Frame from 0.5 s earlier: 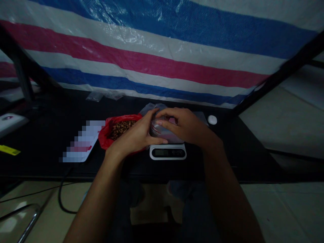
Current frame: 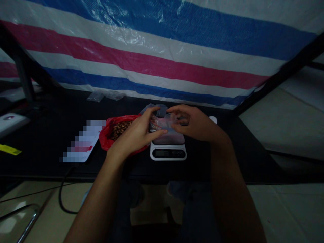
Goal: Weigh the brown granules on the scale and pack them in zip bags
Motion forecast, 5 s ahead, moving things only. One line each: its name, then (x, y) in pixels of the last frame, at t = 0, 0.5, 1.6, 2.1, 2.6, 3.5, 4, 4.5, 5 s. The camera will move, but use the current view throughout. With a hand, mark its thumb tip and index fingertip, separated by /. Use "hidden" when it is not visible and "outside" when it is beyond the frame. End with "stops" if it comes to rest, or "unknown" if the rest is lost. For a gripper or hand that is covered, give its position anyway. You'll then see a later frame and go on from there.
small clear zip bag: (161, 124) (159, 125) (160, 124) (160, 125) (162, 125) (164, 125) (166, 126) (167, 125) (194, 116)
small heap of brown granules: (159, 127) (158, 127) (159, 125) (159, 126) (160, 127) (162, 127) (163, 129) (164, 127) (192, 120)
left hand: (167, 131)/(161, 108) (160, 132)/(158, 99) (159, 116)/(156, 117) (157, 116)/(153, 118) (159, 120)/(154, 123) (161, 118)/(156, 120) (164, 119)/(162, 120) (162, 120)/(161, 120) (138, 120)/(138, 118)
right hand: (171, 127)/(163, 116) (167, 125)/(165, 122) (169, 121)/(170, 123) (171, 121)/(170, 124) (168, 122)/(169, 124) (169, 119)/(168, 121) (169, 121)/(169, 122) (170, 119)/(170, 121) (199, 111)/(201, 114)

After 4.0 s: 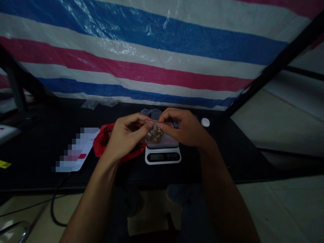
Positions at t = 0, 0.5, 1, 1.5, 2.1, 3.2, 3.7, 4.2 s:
small clear zip bag: (154, 132) (155, 131) (183, 120) (187, 138) stops
small heap of brown granules: (155, 134) (156, 132) (183, 124) (187, 130) (190, 136) stops
pinch of brown granules: hidden hidden hidden hidden hidden hidden (135, 131) (164, 129)
left hand: (156, 124)/(154, 125) (154, 125)/(153, 125) (131, 126)/(132, 124) (119, 124)/(114, 112) (120, 118)/(124, 115) (122, 139)/(128, 139) (122, 137)/(129, 136) unknown
right hand: (160, 126)/(161, 127) (162, 124)/(162, 126) (189, 115)/(192, 117) (171, 123)/(169, 125) (127, 143)/(125, 135) (129, 139)/(127, 145) (135, 131)/(130, 133) (164, 128)/(159, 127)

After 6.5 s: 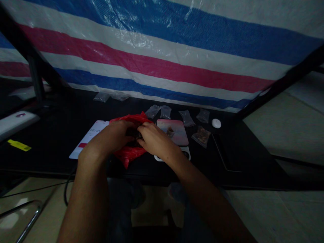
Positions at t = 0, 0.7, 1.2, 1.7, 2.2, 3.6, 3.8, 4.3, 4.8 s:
left hand: (134, 137)/(140, 133) (132, 133)/(138, 134) (135, 134)/(141, 132) (145, 141)/(152, 141) (146, 141)/(151, 143) (173, 129)/(177, 124) (172, 129)/(176, 122) (165, 128)/(169, 123) (163, 124)/(168, 120)
right hand: (139, 138)/(137, 134) (143, 133)/(140, 137) (145, 130)/(140, 133) (170, 124)/(167, 126) (171, 127)/(168, 128) (178, 123)/(171, 122) (178, 123)/(171, 123) (177, 124)/(172, 124) (176, 123)/(173, 124)

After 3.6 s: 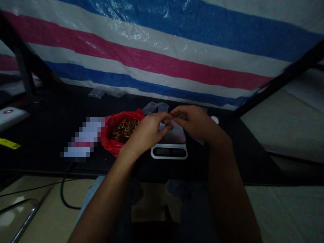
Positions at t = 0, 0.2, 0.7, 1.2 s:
left hand: (170, 126)/(174, 121) (169, 126)/(173, 119) (161, 125)/(166, 120) (160, 122)/(164, 117)

